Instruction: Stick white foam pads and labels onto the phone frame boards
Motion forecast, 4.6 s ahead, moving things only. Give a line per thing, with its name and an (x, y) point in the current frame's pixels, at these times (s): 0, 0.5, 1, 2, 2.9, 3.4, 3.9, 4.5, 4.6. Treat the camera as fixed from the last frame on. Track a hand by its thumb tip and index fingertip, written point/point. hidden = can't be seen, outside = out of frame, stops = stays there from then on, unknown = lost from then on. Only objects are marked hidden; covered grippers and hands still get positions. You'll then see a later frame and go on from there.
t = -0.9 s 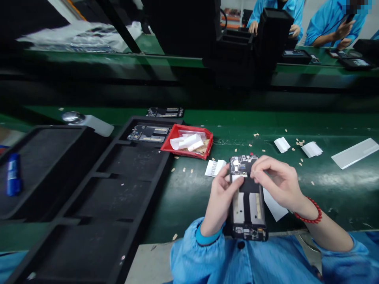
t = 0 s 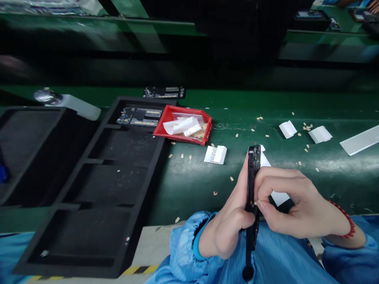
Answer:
black phone frame board: (253, 197) (253, 200) (253, 200) (249, 196) (235, 185) (233, 185) (232, 190) (245, 167) (247, 163)
left hand: (251, 215)/(254, 155) (256, 203)/(256, 151) (253, 213)/(255, 152) (250, 196)/(260, 156) (240, 205)/(239, 160) (235, 213)/(227, 168) (210, 200)/(248, 157) (249, 181)/(243, 145) (244, 169)/(235, 139)
right hand: (259, 200)/(272, 217) (260, 195)/(271, 215) (260, 196)/(271, 213) (255, 191)/(263, 201) (252, 207)/(248, 209) (250, 207)/(245, 217) (258, 211)/(242, 213) (249, 185)/(249, 180) (249, 182)/(255, 158)

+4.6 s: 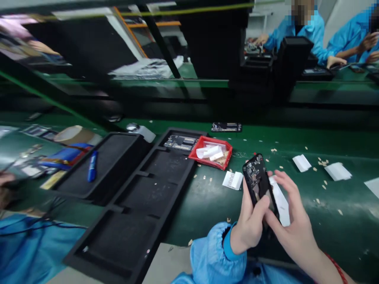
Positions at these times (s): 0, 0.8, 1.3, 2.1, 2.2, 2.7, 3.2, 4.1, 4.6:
black phone frame board: (261, 192) (295, 130) stops
black phone frame board: (227, 127) (228, 125) (235, 162) (278, 228) (277, 228) (236, 236) (228, 248) (243, 262) (245, 262)
left hand: (259, 194)/(251, 167) (237, 165)/(239, 161) (227, 161)/(226, 153) (262, 222)/(271, 219) (262, 224)/(271, 221) (212, 219)/(215, 215) (210, 218)/(206, 198) (234, 245)/(222, 223) (236, 247)/(219, 227)
right hand: (262, 208)/(268, 186) (237, 124)/(239, 119) (242, 172)/(247, 150) (272, 214)/(268, 217) (269, 215)/(267, 220) (216, 158)/(220, 161) (237, 182)/(235, 183) (250, 236)/(247, 251) (249, 241)/(248, 255)

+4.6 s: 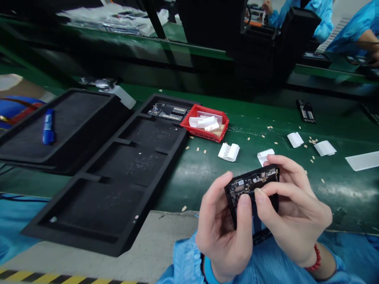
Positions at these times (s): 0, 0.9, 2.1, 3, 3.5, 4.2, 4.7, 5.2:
black phone frame board: (253, 205) (251, 202) (194, 207) (228, 173) (235, 171) (237, 171) stops
folded white sticker strip: (229, 152) (229, 152) (227, 151) (252, 188) (257, 193) (256, 191) (259, 195) (260, 189)
left hand: (242, 195)/(226, 174) (243, 188)/(228, 170) (193, 190)/(197, 181) (237, 172)/(242, 176) (243, 174)/(247, 175) (246, 175)/(250, 173) (247, 176)/(251, 177) (247, 175)/(252, 176)
right hand: (255, 190)/(257, 198) (255, 189)/(261, 190) (233, 162)/(226, 154) (251, 181)/(249, 165) (256, 176)/(253, 179) (256, 176)/(253, 178) (255, 179)/(255, 179) (258, 176)/(257, 177)

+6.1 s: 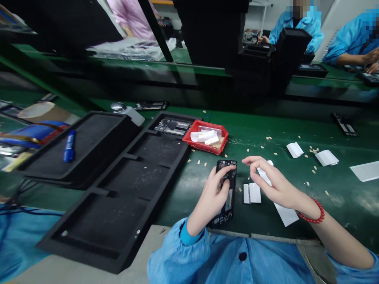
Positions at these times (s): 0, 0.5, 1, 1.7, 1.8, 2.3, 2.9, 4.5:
black phone frame board: (224, 192) (242, 219) (251, 217) (257, 221) (258, 222) (256, 222) (243, 201) (245, 188)
left hand: (229, 181)/(237, 169) (241, 201)/(245, 171) (246, 189)/(246, 180) (253, 223)/(263, 178) (254, 218)/(262, 177) (256, 210)/(264, 178) (235, 204)/(240, 173) (237, 184)/(246, 167)
right hand: (252, 175)/(252, 179) (246, 174)/(241, 172) (252, 187)/(255, 196) (262, 213)/(272, 227) (263, 213)/(272, 228) (265, 214)/(276, 227) (259, 220)/(258, 224) (254, 203)/(255, 183)

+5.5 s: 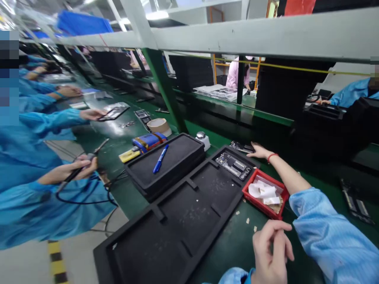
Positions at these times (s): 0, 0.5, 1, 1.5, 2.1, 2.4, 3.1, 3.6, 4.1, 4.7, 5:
black phone frame board: (243, 148) (297, 206) (328, 260) (327, 263) outside outside outside outside outside outside outside
left hand: (278, 229)/(288, 233) (283, 214)/(265, 191) (312, 251)/(314, 257) (314, 254)/(318, 254) (303, 244)/(301, 243) (294, 231)/(290, 216) (320, 271)/(312, 245) (321, 282)/(317, 253) outside/(319, 261) outside/(319, 259) outside/(321, 260)
right hand: (247, 143)/(248, 138) (301, 229)/(310, 202) (322, 251)/(318, 252) (319, 247)/(317, 250) (335, 234)/(333, 240) (267, 182)/(274, 186) outside outside outside outside outside

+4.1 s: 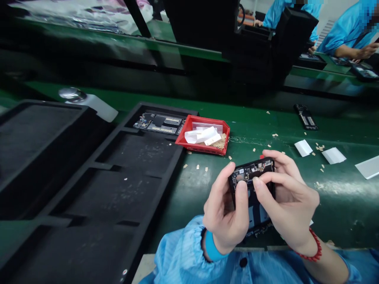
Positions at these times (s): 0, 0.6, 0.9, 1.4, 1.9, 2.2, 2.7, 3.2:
black phone frame board: (253, 196) (252, 193) (253, 193) (258, 188) (226, 167) (234, 171) (250, 179) (250, 180)
folded white sticker strip: (269, 206) (269, 206) (269, 206) (269, 206) (269, 206) (269, 210) (272, 196) (272, 196)
left hand: (241, 183)/(232, 163) (244, 178)/(234, 163) (245, 178)/(235, 162) (258, 179)/(249, 145) (225, 157)/(231, 156) (237, 161)/(244, 162) (260, 177)/(261, 178) (260, 177)/(261, 178)
right hand: (256, 179)/(255, 186) (256, 183)/(253, 183) (257, 184)/(255, 183) (258, 164)/(268, 169) (267, 208)/(253, 182) (265, 186)/(264, 190) (276, 178)/(272, 177) (278, 178)/(270, 182)

